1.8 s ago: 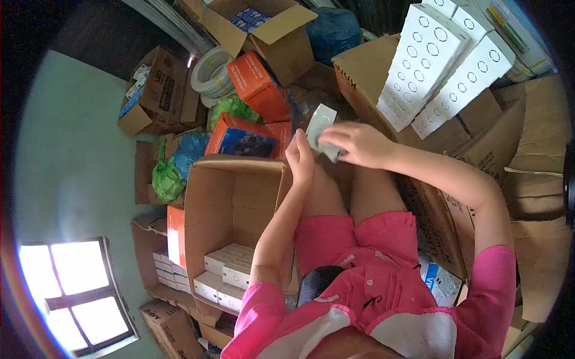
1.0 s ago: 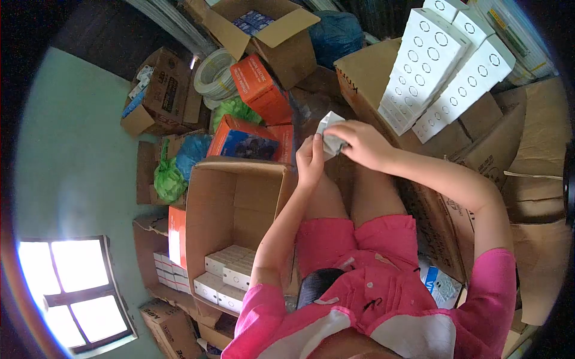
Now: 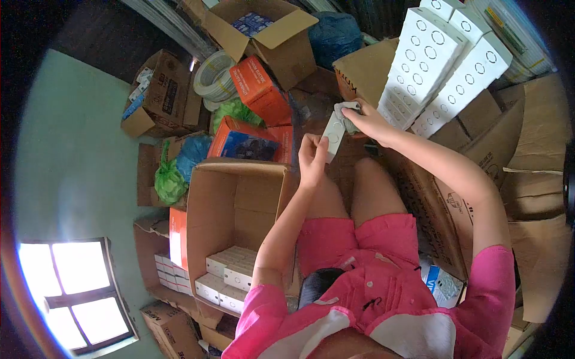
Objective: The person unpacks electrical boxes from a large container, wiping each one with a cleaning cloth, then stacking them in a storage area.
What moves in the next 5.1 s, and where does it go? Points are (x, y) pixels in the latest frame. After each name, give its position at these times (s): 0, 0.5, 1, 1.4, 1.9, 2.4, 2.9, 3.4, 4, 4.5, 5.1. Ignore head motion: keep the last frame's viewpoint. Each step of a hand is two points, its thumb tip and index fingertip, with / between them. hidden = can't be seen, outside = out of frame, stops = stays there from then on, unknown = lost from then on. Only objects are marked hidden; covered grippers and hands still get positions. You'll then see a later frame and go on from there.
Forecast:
white plastic electrical box: (334, 135) (334, 145) (331, 142) (329, 132) (324, 128) (316, 127) (319, 129) (312, 130) (332, 143) (329, 139) (323, 138)
grey cleaning cloth: (349, 113) (336, 130) (336, 125) (339, 124) (338, 135) (340, 127) (339, 129) (332, 143) (336, 134) (339, 123) (335, 139)
left hand: (325, 140)/(325, 142) (330, 147)/(331, 134) (335, 142)/(330, 141) (335, 142)/(331, 139) (331, 140)/(328, 136) (331, 143)/(327, 138) (331, 143)/(328, 141) (300, 129)/(311, 122) (313, 133)/(332, 132) (310, 133)/(328, 130) (305, 131)/(323, 129)
right hand: (343, 109)/(347, 105) (342, 137)/(332, 122) (343, 130)/(339, 116) (346, 130)/(333, 116) (346, 137)/(329, 125) (341, 129)/(330, 116) (341, 131)/(333, 120) (339, 148)/(325, 137) (344, 131)/(331, 122) (348, 124)/(333, 117) (341, 138)/(328, 131)

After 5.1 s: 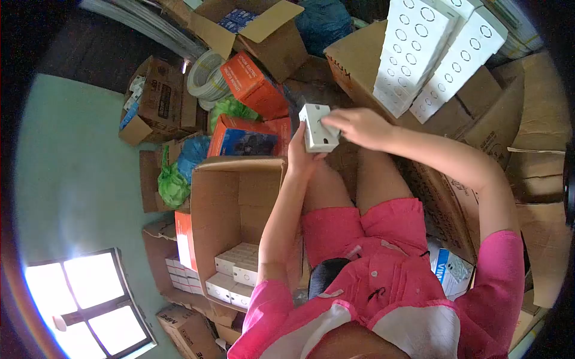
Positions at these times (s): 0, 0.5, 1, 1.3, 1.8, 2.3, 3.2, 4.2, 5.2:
white plastic electrical box: (319, 127) (314, 128) (310, 126) (304, 124) (316, 123) (314, 125) (339, 127) (314, 115) (320, 120)
grey cleaning cloth: (331, 127) (336, 127) (333, 143) (334, 133) (328, 146) (329, 153) (361, 121) (329, 124) (333, 147)
left hand: (299, 122)/(318, 118) (296, 121)/(314, 116) (290, 121)/(309, 116) (287, 121)/(303, 114) (300, 121)/(316, 116) (297, 122)/(314, 114) (344, 148)/(334, 144) (299, 119)/(307, 104) (300, 121)/(308, 105)
right hand: (337, 126)/(322, 120) (341, 131)/(324, 118) (341, 144)/(318, 135) (336, 137)/(322, 127) (335, 149)/(316, 138) (336, 154)/(319, 146) (340, 127)/(345, 118) (335, 126)/(325, 118) (344, 142)/(332, 140)

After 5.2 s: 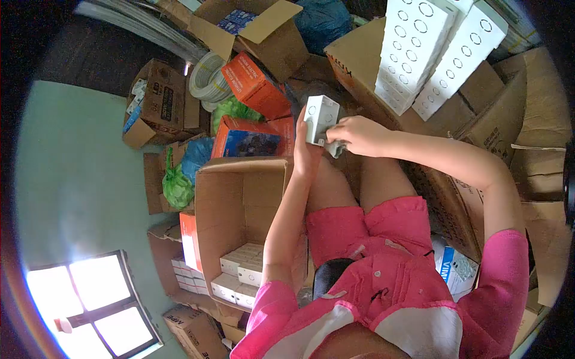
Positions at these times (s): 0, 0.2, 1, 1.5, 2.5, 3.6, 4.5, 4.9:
white plastic electrical box: (321, 119) (322, 120) (318, 117) (328, 122) (328, 122) (316, 116) outside outside
grey cleaning cloth: (335, 146) (336, 141) (322, 141) (337, 120) (341, 126) (333, 117) (355, 131) (359, 135)
left hand: (301, 121)/(309, 105) (302, 121)/(311, 104) (296, 121)/(308, 104) (311, 125)/(314, 104) (316, 126)/(313, 107) (301, 120)/(299, 109) (392, 2)/outside outside
right hand: (346, 141)/(334, 140) (345, 139)/(337, 133) (336, 140)/(330, 134) (342, 127)/(330, 122) (337, 127)/(340, 123) (343, 123)/(339, 112) (368, 129)/(362, 124) (367, 130)/(365, 129)

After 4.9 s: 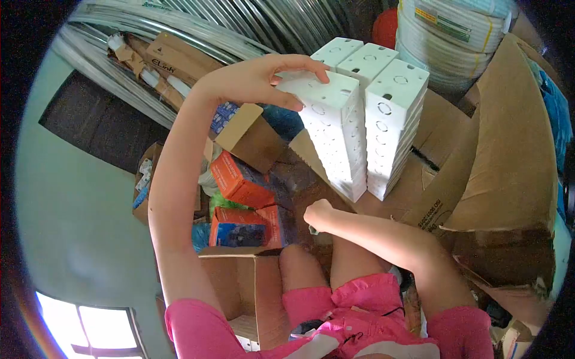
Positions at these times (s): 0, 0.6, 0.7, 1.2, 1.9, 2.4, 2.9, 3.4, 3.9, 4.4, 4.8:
white plastic electrical box: (322, 92) (325, 86) (329, 84) stops
grey cleaning cloth: (314, 230) (313, 232) (313, 231) (308, 219) (332, 238) (329, 244) (329, 245) (344, 247) (382, 216) (377, 224) (384, 220)
left hand: (299, 108)/(325, 84) (302, 95)/(320, 75) (298, 95)/(313, 68) (239, 353)/(232, 337) (215, 334)/(212, 330) (261, 326)/(256, 322) (266, 335)/(256, 327) (253, 320)/(249, 317) (316, 264)/(313, 260) (335, 128)/(270, 80) (352, 122)/(295, 76)
right hand: (320, 225)/(319, 223) (318, 226)/(318, 224) (320, 226)/(319, 224) (307, 222)/(305, 219) (326, 238)/(321, 238) (326, 242)/(320, 242) (324, 240)/(318, 242) (338, 252)/(341, 240) (386, 226)/(383, 221) (361, 242)/(386, 222) (357, 232)/(365, 214)

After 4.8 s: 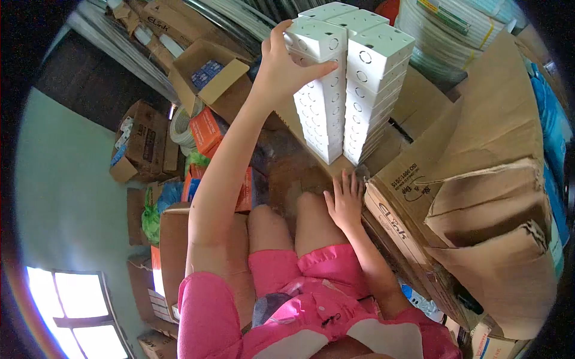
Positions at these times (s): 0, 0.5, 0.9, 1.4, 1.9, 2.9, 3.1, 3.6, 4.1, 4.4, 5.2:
white plastic electrical box: (316, 38) (293, 44) (250, 243) (221, 301) (215, 314) (195, 237) (203, 230) (200, 224) (204, 222) stops
left hand: (332, 69)/(283, 24) (313, 76)/(253, 33) (271, 291)/(205, 226) (244, 323)/(183, 281) (241, 325)/(182, 292) (202, 238)/(191, 240) (217, 236)/(193, 231) (218, 226)/(196, 231) (219, 224)/(206, 226) (208, 231)/(188, 233) (334, 93)/(287, 48)
right hand: (328, 193)/(338, 175) (315, 204)/(318, 184) (279, 223)/(246, 231) (223, 304)/(220, 287) (213, 327)/(211, 298) (234, 228)/(239, 222) (227, 240)/(236, 225) (237, 253)/(243, 230) (239, 251)/(241, 230) (237, 252)/(241, 231) (276, 223)/(279, 218)

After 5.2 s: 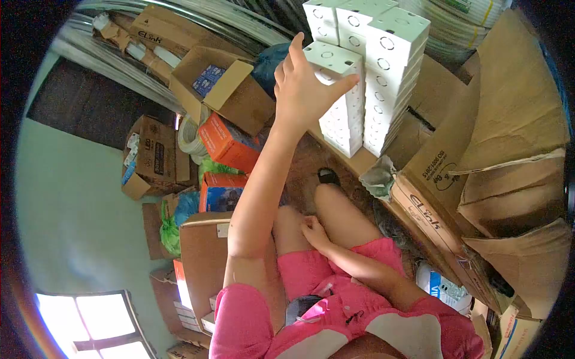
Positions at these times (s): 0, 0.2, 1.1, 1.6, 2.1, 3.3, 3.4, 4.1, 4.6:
white plastic electrical box: (334, 63) (334, 62) (225, 239) (222, 230) stops
white plastic electrical box: (346, 101) (346, 101) (346, 101) (346, 101) (346, 101) (332, 78) (285, 102) (216, 237) (218, 232)
left hand: (355, 84)/(297, 40) (347, 79)/(297, 36) (233, 243)/(215, 238) (234, 235)/(219, 229) (234, 232)/(219, 226) (351, 94)/(303, 59) (294, 132)/(237, 98) (223, 241)/(203, 241) (227, 235)/(203, 237)

